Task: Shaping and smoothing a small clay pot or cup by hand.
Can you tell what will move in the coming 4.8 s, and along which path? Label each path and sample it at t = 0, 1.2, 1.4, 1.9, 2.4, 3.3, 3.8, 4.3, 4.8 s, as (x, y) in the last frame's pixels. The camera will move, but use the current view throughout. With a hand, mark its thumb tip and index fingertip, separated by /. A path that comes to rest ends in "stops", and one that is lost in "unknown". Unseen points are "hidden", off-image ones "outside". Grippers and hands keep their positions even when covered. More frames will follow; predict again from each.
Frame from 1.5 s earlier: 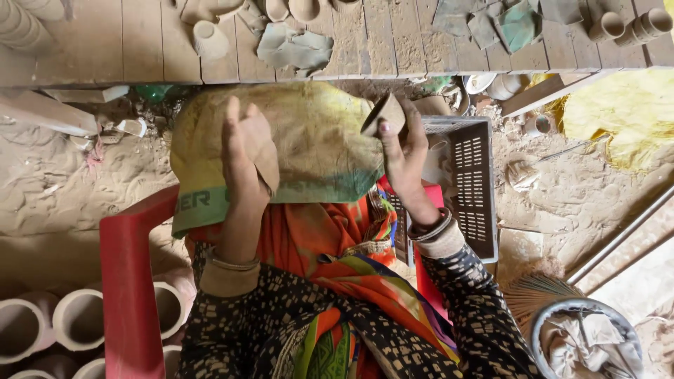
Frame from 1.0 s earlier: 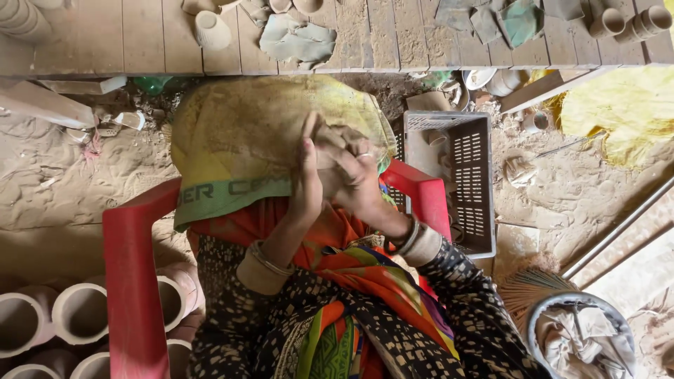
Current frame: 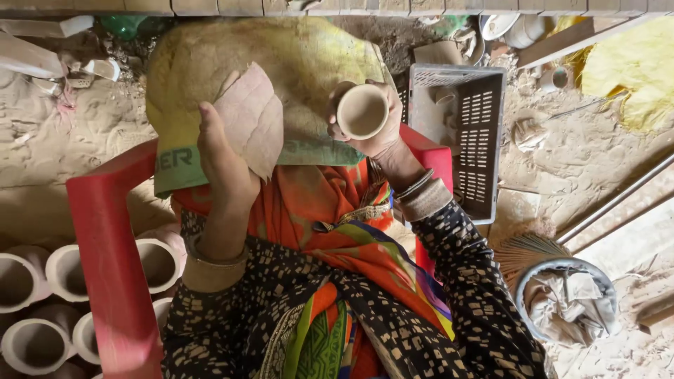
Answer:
small ribbed clay cup: (362, 112) (351, 103) (365, 114) (374, 118) (365, 101) (363, 129) (364, 126) (385, 112) (362, 109)
worn brown piece of sandpaper: (253, 119) (338, 112) hidden hidden hidden hidden (311, 97) (308, 120) (277, 130)
left hand: (200, 103)/(234, 79) (359, 128)/(360, 102) (359, 137)/(356, 110) (371, 152)/(376, 134) (366, 140)/(374, 128) (364, 155)/(366, 126) (346, 143)/(359, 125) (302, 122)/(315, 97) (251, 122)/(259, 113)
right hand: (376, 82)/(337, 97) (366, 89)/(343, 90) (382, 91)/(351, 94) (376, 112)/(366, 95) (377, 91)/(360, 87) (363, 115)/(356, 113) (370, 89)/(358, 121) (419, 86)/(385, 88) (390, 88)/(368, 81)

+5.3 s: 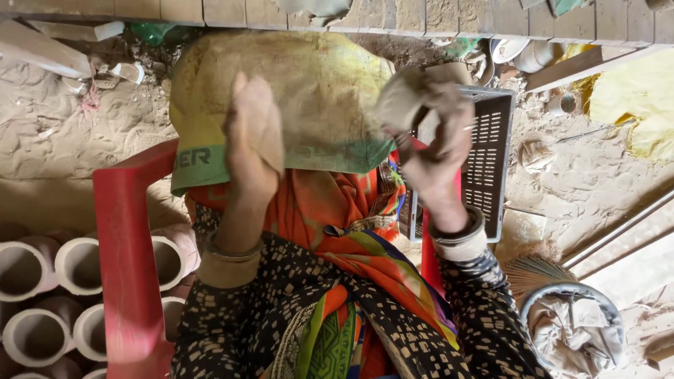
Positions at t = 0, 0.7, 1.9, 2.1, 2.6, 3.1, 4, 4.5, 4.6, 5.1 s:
small ribbed clay cup: (400, 100) (368, 132) (372, 142) (372, 143) (352, 143) (344, 159) (331, 173) stops
worn brown piece of sandpaper: (264, 126) (301, 141) (295, 119) (298, 119) (316, 168) (326, 153) (320, 156) (320, 168) (321, 171) (321, 181)
left hand: (264, 121)/(278, 121) (273, 127)/(295, 90) (372, 156)/(369, 101) (364, 159)/(364, 111) (290, 139)/(316, 110) (298, 139)/(322, 100) (339, 141)/(339, 101) (357, 160)/(360, 119) (333, 135)/(345, 99) (322, 126)/(356, 132)
right hand: (370, 140)/(386, 118) (390, 141)/(380, 101) (342, 168)/(353, 127) (355, 155)/(367, 114) (328, 165)/(372, 114) (340, 186)/(339, 161) (339, 190)/(335, 175) (361, 176)/(354, 175) (345, 186)/(335, 178) (345, 197)/(336, 183)

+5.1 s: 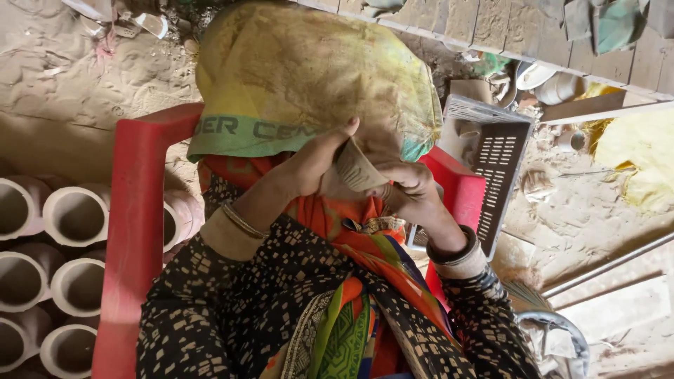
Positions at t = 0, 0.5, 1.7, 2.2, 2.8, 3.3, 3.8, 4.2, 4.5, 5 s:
small ribbed clay cup: (361, 169) hidden hidden hidden (358, 165) (361, 158) (364, 151) (366, 136) (367, 143) (412, 157)
worn brown piece of sandpaper: (342, 174) hidden hidden hidden hidden hidden (335, 143) (332, 156) (336, 157) (310, 142)
left hand: (355, 118)/(384, 132) (384, 164)/(388, 121) (378, 152)/(385, 116) (394, 155)/(398, 104) (358, 130)/(370, 103) (380, 166)/(378, 126) (314, 116)/(352, 107) (311, 128)/(338, 105) (316, 131)/(342, 106) (275, 127)/(308, 95)
right hand: (366, 192)/(361, 177) (376, 177)/(369, 168) (371, 178)/(370, 173) (374, 178)/(373, 169) (367, 178)/(362, 168) (373, 172)/(365, 166) (379, 169)/(373, 154) (390, 141)/(383, 120) (394, 141)/(373, 126) (431, 121)/(383, 143)

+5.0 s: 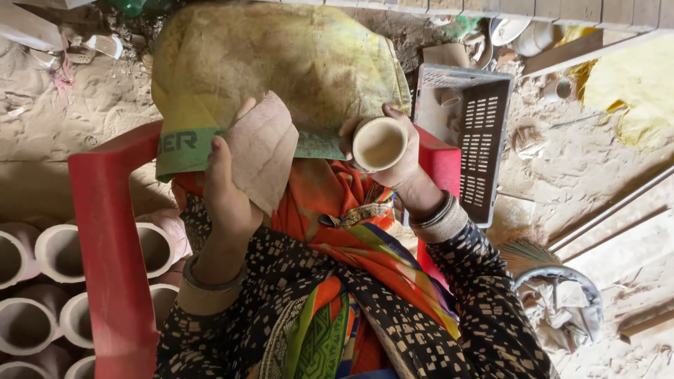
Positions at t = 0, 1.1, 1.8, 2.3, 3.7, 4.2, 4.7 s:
small ribbed clay cup: (379, 144) (378, 140) (373, 130) (378, 135) (369, 144) (365, 144) (371, 141)
left hand: (219, 142)/(254, 101) (377, 177)/(381, 146) (376, 171)/(382, 145) (379, 170)/(385, 147) (375, 190)/(379, 157) (373, 187)/(374, 164) (375, 187)/(380, 164)
right hand: (392, 104)/(347, 135) (393, 123)/(370, 121) (390, 120)/(371, 117) (378, 126)/(379, 116) (385, 121)/(357, 129) (379, 125)/(360, 120) (395, 121)/(366, 126)

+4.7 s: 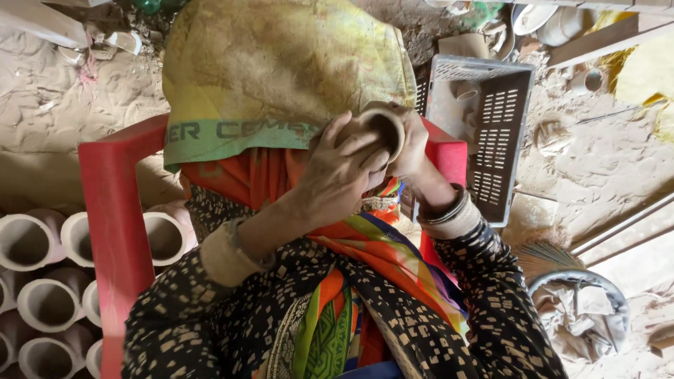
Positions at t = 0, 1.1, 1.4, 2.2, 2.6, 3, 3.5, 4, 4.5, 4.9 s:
small ribbed clay cup: (379, 132) (378, 135) (405, 137) hidden hidden hidden (419, 88) (399, 100) (403, 145) (388, 133)
worn brown piece of sandpaper: hidden hidden hidden hidden hidden hidden (281, 82) (297, 104) (273, 105) (295, 113)
left hand: (381, 176)/(386, 153) (376, 166)/(380, 157) (314, 146)/(345, 122) (399, 202)/(432, 169) (351, 104)/(359, 74) (368, 118)/(374, 85) (262, 79)/(283, 80) (290, 90)/(316, 56) (250, 93)/(270, 50) (265, 105)/(285, 67)
right hand: (405, 111)/(374, 116) (397, 113)/(379, 110) (381, 155)/(403, 113) (387, 135)/(402, 129) (354, 149)/(344, 128) (358, 138)/(344, 130) (407, 110)/(431, 75) (378, 130)/(389, 100) (424, 108)/(378, 107) (405, 102)/(362, 120)

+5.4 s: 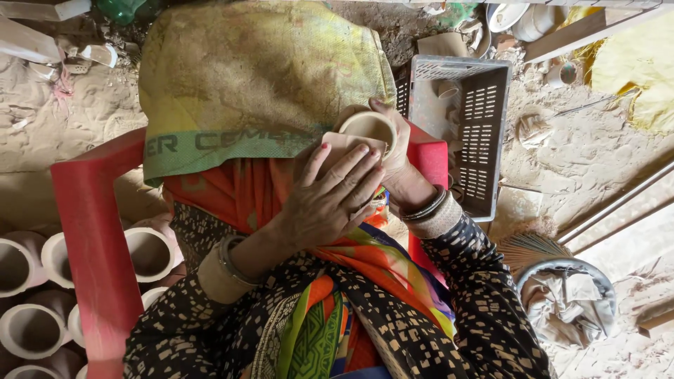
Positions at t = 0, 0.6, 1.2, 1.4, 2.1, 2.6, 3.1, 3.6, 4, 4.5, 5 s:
small ribbed clay cup: (368, 132) (354, 120) (362, 122) (360, 131) (355, 147) (361, 144) (368, 141) (375, 137) (344, 90) (251, 31) (165, 24)
worn brown piece of sandpaper: (350, 151) (339, 137) (351, 140) (352, 143) (258, 109) hidden hidden hidden hidden (154, 82) outside
left hand: (375, 207)/(379, 166) (387, 187)/(391, 147) (381, 190)/(385, 153) (383, 190)/(385, 150) (259, 133)/(255, 79) (375, 147)/(385, 100) (365, 145)/(366, 100) (271, 97)/(277, 51) (82, 65)/(89, 16) (100, 66)/(144, 48) outside
right hand: (378, 100)/(345, 122) (375, 101)/(350, 109) (380, 109)/(357, 113) (375, 109)/(351, 115) (365, 113)/(327, 145) (361, 121)/(343, 103) (345, 154)/(352, 115) (362, 137)/(349, 118) (334, 124)/(357, 69) (244, 74)/(268, 2) (170, 59)/outside

